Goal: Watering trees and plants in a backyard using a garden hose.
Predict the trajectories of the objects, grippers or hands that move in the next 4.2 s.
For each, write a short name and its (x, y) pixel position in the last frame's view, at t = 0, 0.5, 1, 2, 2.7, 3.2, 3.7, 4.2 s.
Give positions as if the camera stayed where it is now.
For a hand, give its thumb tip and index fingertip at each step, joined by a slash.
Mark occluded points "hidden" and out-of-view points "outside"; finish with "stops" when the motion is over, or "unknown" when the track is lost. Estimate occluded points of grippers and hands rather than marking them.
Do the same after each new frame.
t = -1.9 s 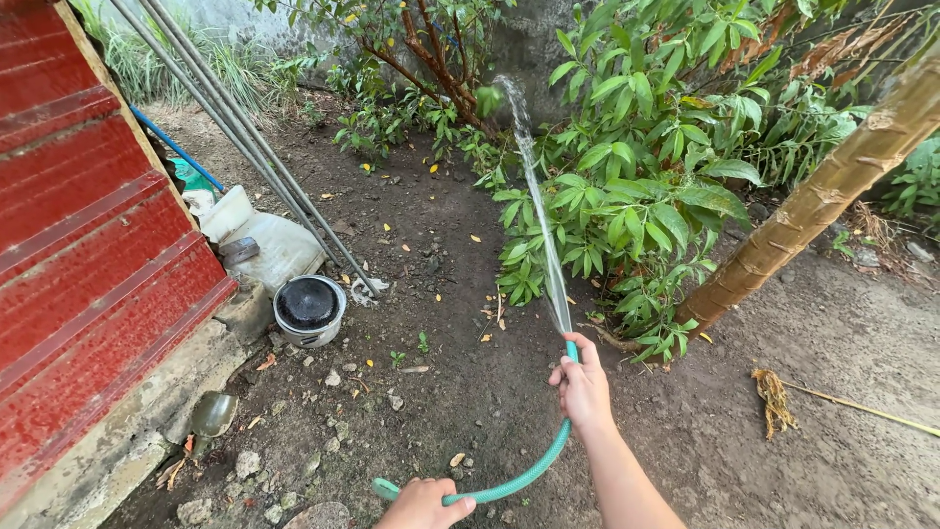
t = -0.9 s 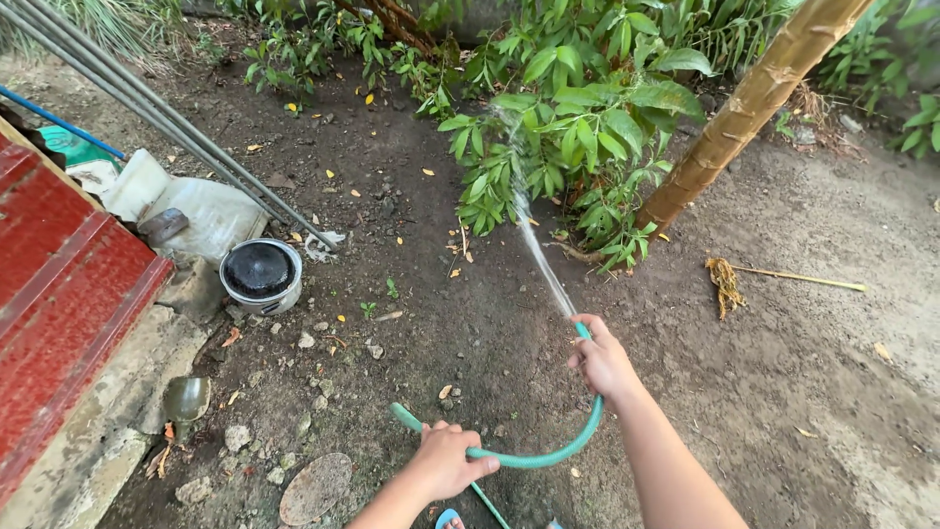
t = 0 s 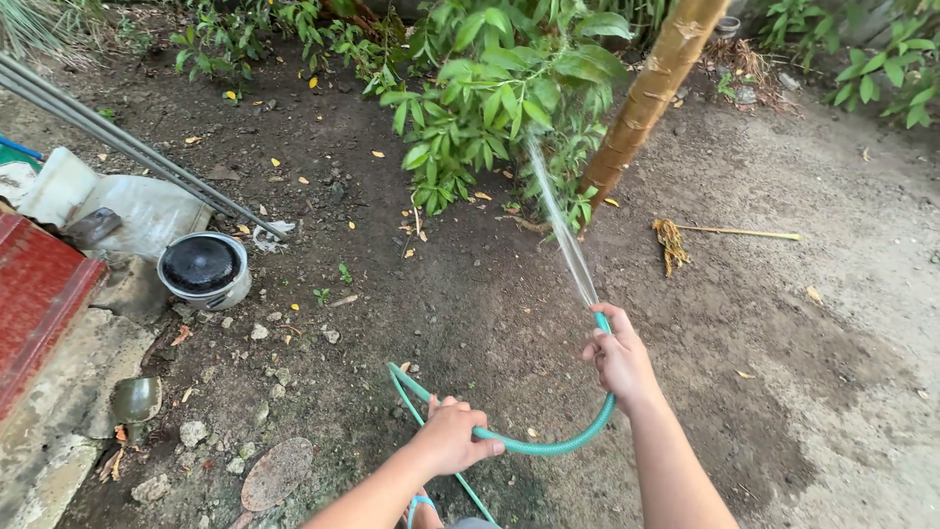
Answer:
green garden hose: (546, 450) (599, 474) (623, 505) (685, 512) (738, 396) (793, 319) (804, 339) (855, 407)
left hand: (504, 448)/(485, 439) (551, 471)/(524, 463) (572, 504)/(542, 491) (635, 502)/(610, 482) (695, 405)/(663, 403) (752, 354)/(725, 341) (773, 374)/(747, 369) (817, 451)/(789, 438)
right hand: (598, 332)/(588, 310) (664, 351)/(655, 326) (694, 383)/(684, 356) (747, 393)/(733, 370) (790, 286)/(773, 266) (834, 199)/(817, 176) (823, 204)/(805, 186) (858, 254)/(842, 237)

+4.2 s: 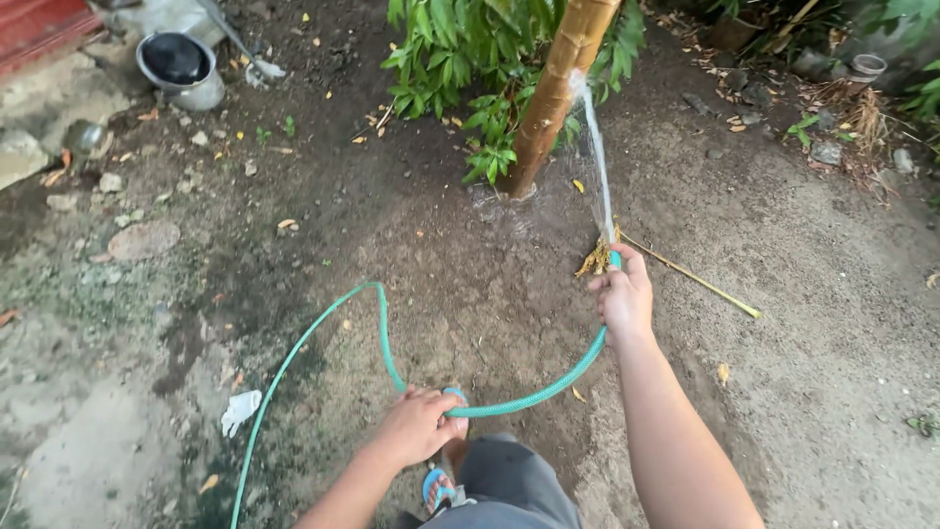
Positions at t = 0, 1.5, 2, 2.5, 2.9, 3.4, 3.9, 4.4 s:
green garden hose: (517, 404) (712, 413) (773, 491) (822, 475) (877, 436) (898, 395) (898, 402) (885, 406)
left hand: (465, 424)/(464, 409) (654, 455)/(629, 462) outside outside (854, 491)/(814, 510) (873, 442)/(843, 460) (885, 454)/(872, 478) (880, 463)/(852, 487)
right hand: (615, 270)/(611, 247) (756, 244)/(738, 222) (796, 313)/(776, 291) (806, 311)/(783, 292) (830, 269)/(808, 254) (852, 240)/(833, 227) (844, 251)/(819, 240) (826, 255)/(808, 243)

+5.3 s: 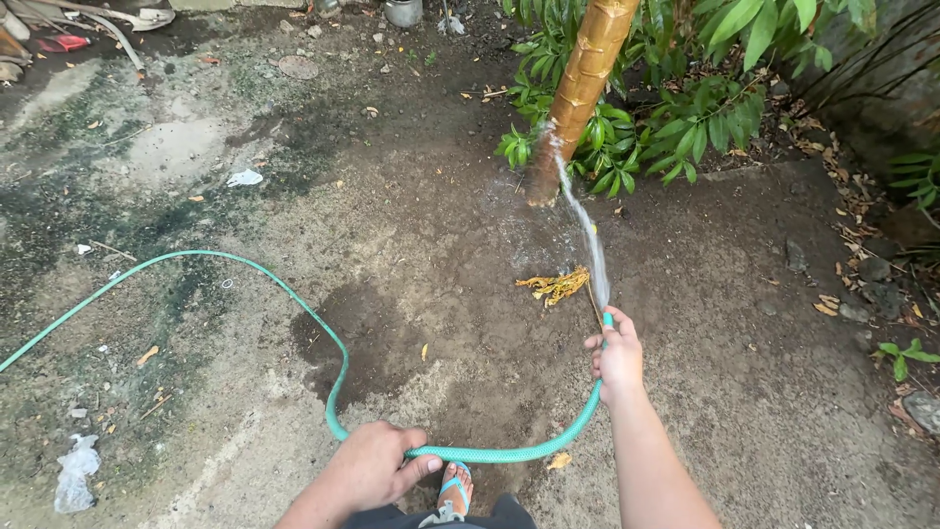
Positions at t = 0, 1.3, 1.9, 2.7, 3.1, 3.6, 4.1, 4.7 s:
green garden hose: (508, 456) (510, 447) (510, 453) (520, 431) (525, 440) (529, 437) (538, 448) (533, 449)
left hand: (440, 463)/(407, 461) (441, 455)/(409, 449) (439, 457)/(410, 450) (440, 432)/(420, 424) (447, 438)/(425, 429) (451, 433)/(427, 422) (459, 437)/(430, 426) (458, 440)/(429, 426)
right hand: (608, 329)/(604, 309) (637, 312)/(636, 286) (637, 314)/(636, 289) (696, 330)/(708, 305) (693, 340)/(700, 315) (707, 365)/(718, 341) (723, 386)/(734, 364) (725, 372)/(735, 348)

